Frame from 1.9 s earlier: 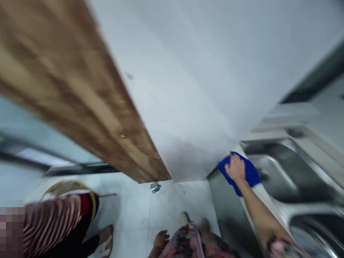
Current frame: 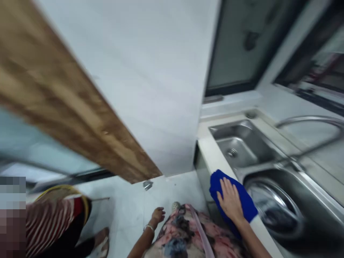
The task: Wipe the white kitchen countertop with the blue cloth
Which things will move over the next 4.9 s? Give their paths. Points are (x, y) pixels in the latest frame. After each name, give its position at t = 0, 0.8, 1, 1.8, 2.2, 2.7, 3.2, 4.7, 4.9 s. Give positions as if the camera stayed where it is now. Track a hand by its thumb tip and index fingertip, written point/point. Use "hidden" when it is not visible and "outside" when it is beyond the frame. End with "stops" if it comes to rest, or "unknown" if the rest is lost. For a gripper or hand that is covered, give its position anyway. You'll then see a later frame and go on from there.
blue cloth: (233, 200) (245, 215) (232, 190) (250, 214) outside outside outside outside outside
right hand: (219, 192)/(222, 178) (231, 201)/(235, 188) (223, 178)/(229, 170) (247, 204)/(256, 199) outside outside outside outside outside

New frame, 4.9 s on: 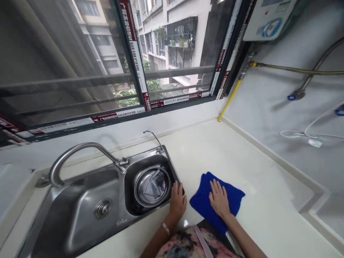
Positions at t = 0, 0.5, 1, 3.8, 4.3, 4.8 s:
blue cloth: (217, 200) (191, 181) (177, 155) (227, 157) (218, 183) (212, 177)
left hand: (181, 194)/(181, 183) (138, 229)/(133, 217) (140, 234)/(136, 221) unknown
right hand: (211, 192)/(209, 179) (180, 174)/(179, 164) (168, 154)/(166, 147) (221, 150)/(224, 147) (209, 175)/(214, 165) (205, 177)/(201, 167)

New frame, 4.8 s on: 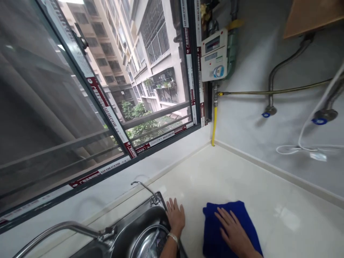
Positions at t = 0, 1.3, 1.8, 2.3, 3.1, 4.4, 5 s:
blue cloth: (230, 230) (250, 186) (235, 203) (215, 226) (211, 165) (213, 208) (197, 165)
right hand: (222, 231)/(212, 215) (241, 184)/(239, 173) unknown

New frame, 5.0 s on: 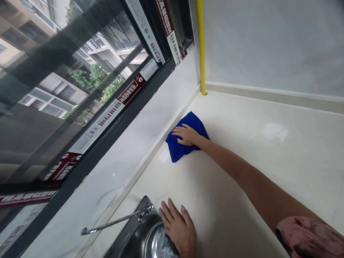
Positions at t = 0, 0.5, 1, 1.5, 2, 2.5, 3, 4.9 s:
blue cloth: (187, 136) (194, 122) (207, 109) (199, 125) (317, 131) outside outside outside
left hand: (179, 209)/(168, 201) (180, 210)/(169, 202) (180, 211)/(168, 201) (177, 206)/(166, 199) (180, 200)/(166, 194) (183, 202)/(169, 193) (184, 199)/(171, 191) (185, 199)/(169, 189)
right hand: (177, 139)/(172, 134) (184, 121)/(182, 119) (195, 109)/(195, 101) (193, 127)/(188, 120) (304, 122)/(302, 114) outside outside outside

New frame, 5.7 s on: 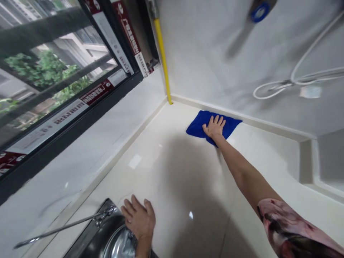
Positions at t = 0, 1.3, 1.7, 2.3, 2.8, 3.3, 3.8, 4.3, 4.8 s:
blue cloth: (213, 127) (149, 170) (184, 209) (250, 226) (242, 230) (185, 185) (208, 146) (256, 174) (233, 234)
left hand: (144, 200)/(131, 198) (140, 206)/(133, 200) (143, 201)/(132, 198) (148, 199)/(135, 194) (154, 200)/(137, 197) (154, 202)/(137, 199) (154, 202)/(137, 199) (154, 201)/(138, 197) (155, 200)/(139, 196)
right hand: (204, 125)/(213, 117) (145, 180)/(135, 172) (183, 226)/(166, 212) (244, 227)/(231, 209) (231, 231)/(216, 212) (177, 190)/(168, 176) (200, 144)/(198, 135) (246, 169)/(247, 155) (227, 230)/(213, 211)

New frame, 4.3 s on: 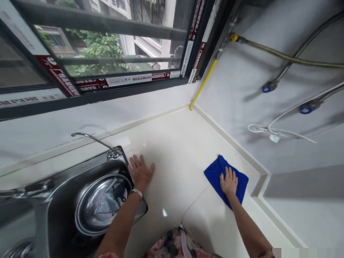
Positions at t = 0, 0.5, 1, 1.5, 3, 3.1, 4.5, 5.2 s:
blue cloth: (227, 181) (196, 208) (169, 176) (176, 143) (181, 197) (176, 186) (232, 180) (208, 217)
right hand: (222, 174)/(226, 167) (192, 206)/(189, 189) (161, 178)/(154, 167) (169, 142)/(168, 134) (175, 196)/(174, 179) (169, 186)/(165, 171) (228, 173)/(233, 167) (199, 208)/(208, 196)

